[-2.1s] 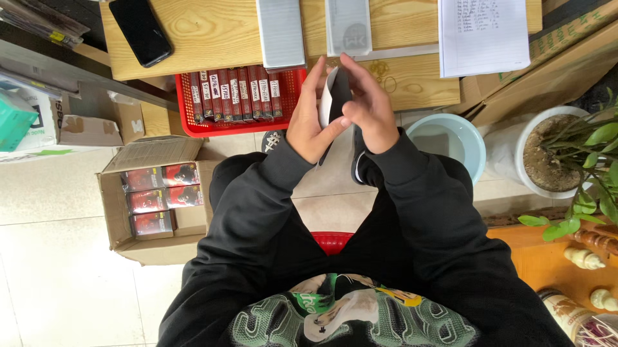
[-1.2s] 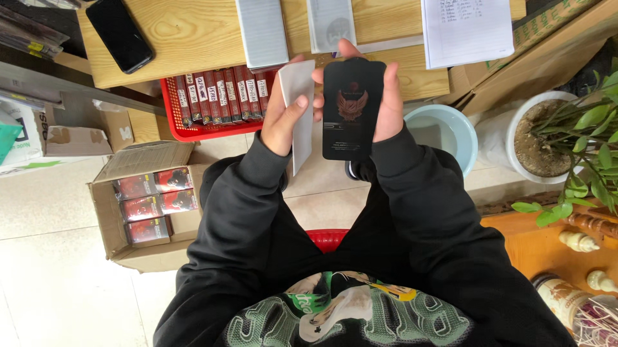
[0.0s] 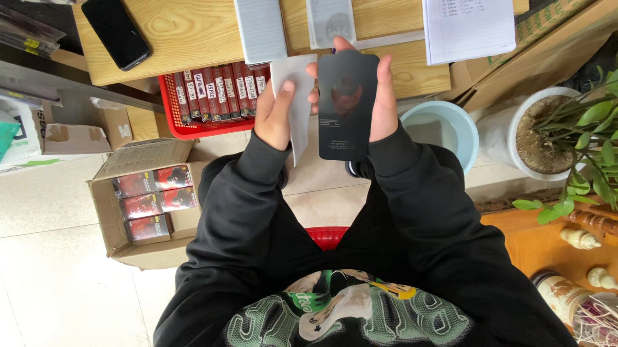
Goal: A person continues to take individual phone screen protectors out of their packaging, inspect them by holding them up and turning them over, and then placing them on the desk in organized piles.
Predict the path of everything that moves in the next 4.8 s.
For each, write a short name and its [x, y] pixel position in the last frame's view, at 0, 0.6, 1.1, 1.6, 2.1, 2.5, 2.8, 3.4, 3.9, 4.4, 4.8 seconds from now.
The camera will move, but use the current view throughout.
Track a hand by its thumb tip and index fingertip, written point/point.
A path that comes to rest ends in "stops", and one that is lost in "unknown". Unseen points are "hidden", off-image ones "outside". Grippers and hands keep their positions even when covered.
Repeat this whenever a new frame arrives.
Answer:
black screen protector: [346, 106] [369, 94] [389, 55] [359, 63] hidden hidden hidden hidden hidden hidden hidden
white protector sleeve: [296, 104] [294, 81] [295, 80] [302, 87] [308, 91] [291, 72] [314, 70] [319, 70] [315, 64] [304, 63] [316, 67]
left hand: [291, 87]/[310, 75] [288, 83]/[288, 84] [296, 95]/[303, 86] [310, 98]/[314, 89] [308, 89]/[306, 90] [260, 71]/[243, 70] [307, 80]/[275, 66] [312, 80]/[281, 85] [279, 71]/[280, 63] [273, 68]/[235, 37] [309, 81]/[275, 76]
right hand: [391, 63]/[336, 46] [421, 58]/[372, 28] [462, 37]/[430, 9] [398, 57]/[405, 25] [311, 100]/[316, 58] [322, 96]/[338, 105] [330, 79]/[351, 71] [327, 78]/[366, 82] [348, 68]/[352, 61] [331, 85]/[338, 49] [335, 73]/[348, 59]

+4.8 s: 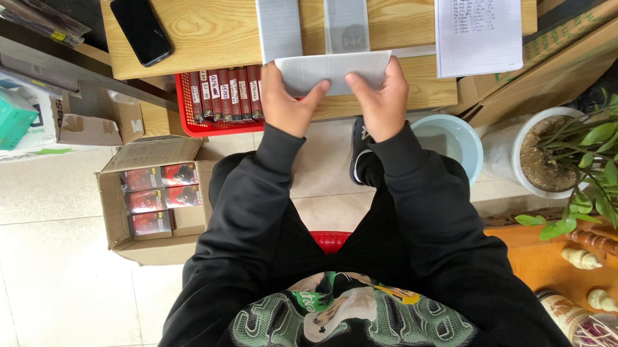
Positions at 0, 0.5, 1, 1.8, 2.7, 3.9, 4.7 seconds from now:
white protector sleeve: [333, 72] [332, 72] [329, 70] [291, 42] [280, 20] stops
white protector sleeve with logo: [347, 24] [347, 24] [347, 24] [347, 24] [347, 12] [301, 97] [325, 119]
left hand: [325, 86]/[292, 79] [329, 83]/[294, 79] [298, 75]/[294, 62] [289, 62]/[284, 54] [283, 42]/[272, 22] [267, 77]/[326, 66] [300, 90]/[349, 92]
right hand: [351, 79]/[364, 67] [337, 83]/[367, 80] [360, 77]/[358, 63] [314, 102]/[314, 75] [338, 43]/[378, 10] [316, 136]/[319, 147] [381, 80]/[367, 72]

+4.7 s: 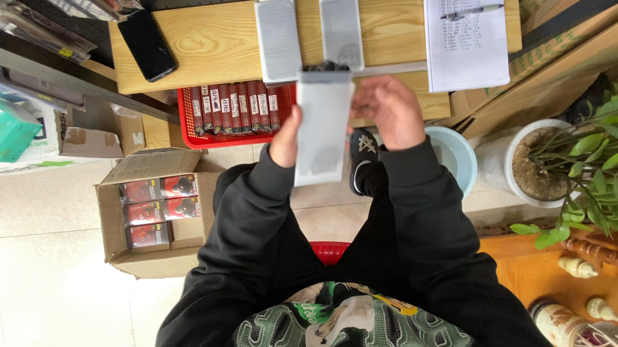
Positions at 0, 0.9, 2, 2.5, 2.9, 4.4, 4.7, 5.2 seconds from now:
white protector sleeve with logo: [322, 130] [351, 157] [362, 171] [357, 175] [361, 183] [298, 135] [286, 128] [265, 129]
black screen protector: [325, 69] [359, 107] [408, 100] [389, 108] [404, 106] [323, 131] [314, 120] [285, 100]
left hand: [298, 104]/[345, 106] [329, 130]/[377, 136] [350, 157]/[389, 166] [350, 153]/[387, 160] [350, 191]/[387, 163] [298, 106]/[344, 108] [285, 94]/[327, 85] [249, 81]/[300, 72]
right hand: [374, 94]/[362, 87] [366, 103]/[368, 111] [458, 58]/[413, 51] [428, 67]/[382, 71] [452, 60]/[401, 60] [342, 131]/[332, 86] [326, 159]/[308, 113] [296, 196]/[274, 160]

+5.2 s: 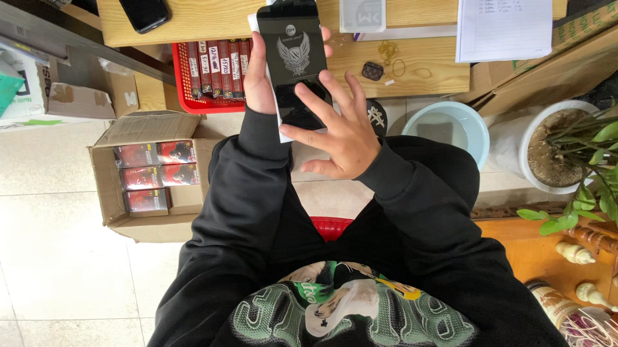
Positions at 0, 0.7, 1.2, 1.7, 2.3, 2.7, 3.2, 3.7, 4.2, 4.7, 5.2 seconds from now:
white protector sleeve with logo: [272, 96] [281, 129] [287, 38] [310, 55] [299, 47] [334, 78] [342, 85] [311, 90] [327, 85] [328, 78] [333, 69]
black screen protector: [295, 64] [298, 67] [317, 84] [334, 101] [322, 90] [342, 118] [354, 78] [396, 92] [391, 90] [393, 84] [429, 54]
left hand: [255, 38]/[314, 30] [259, 39]/[315, 28] [281, 51]/[341, 51] [308, 68]/[361, 83] [294, 57]/[334, 53] [334, 85]/[371, 81] [355, 99]/[355, 60] [299, 65]/[322, 55] [317, 68]/[325, 73] [323, 71]/[325, 66] [323, 79]/[329, 69]
right hand: [304, 175]/[281, 133] [319, 179]/[288, 141] [337, 145]/[312, 99] [376, 121]/[367, 55] [324, 158]/[299, 109] [367, 117]/[357, 59] [362, 78]/[360, 44] [449, 61]/[397, 39] [441, 54]/[392, 30] [443, 42]/[399, 20] [504, 43]/[476, 7]

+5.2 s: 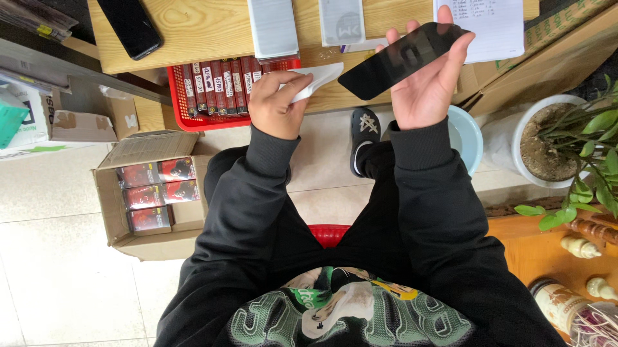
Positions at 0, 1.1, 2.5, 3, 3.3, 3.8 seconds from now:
white protector sleeve with logo: [315, 81] [313, 96] [328, 91] [328, 101] [327, 113] [324, 111]
black screen protector: [404, 61] [393, 62] [388, 89] [407, 64] [404, 66] [393, 68]
left hand: [306, 91]/[310, 81] [317, 94]/[320, 87] [321, 98]/[324, 93] [321, 96]/[319, 83] [319, 91]/[320, 79] [329, 102]/[330, 95]
right hand: [470, 46]/[443, 15] [444, 52]/[444, 26] [440, 63]/[414, 38] [479, 41]/[442, 33] [473, 42]/[440, 30] [461, 43]/[430, 33]

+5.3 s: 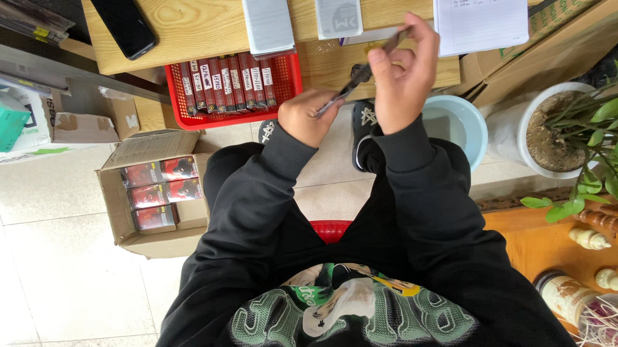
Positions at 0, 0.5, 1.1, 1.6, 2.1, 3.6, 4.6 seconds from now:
white protector sleeve with logo: [328, 105] [319, 120] [324, 117] [295, 70] [325, 68] [319, 66] [324, 63]
left hand: [340, 105]/[341, 104] [321, 89]/[319, 80] [329, 108]/[322, 77] [263, 60]/[249, 49] [321, 79]/[287, 68] [263, 60]/[289, 65] [310, 74]/[288, 57]
right hand: [374, 53]/[404, 23] [327, 104]/[320, 77] [336, 96]/[330, 79] [330, 109]/[330, 103] [331, 79]/[370, 78] [345, 67]/[353, 65] [340, 72]/[353, 53]

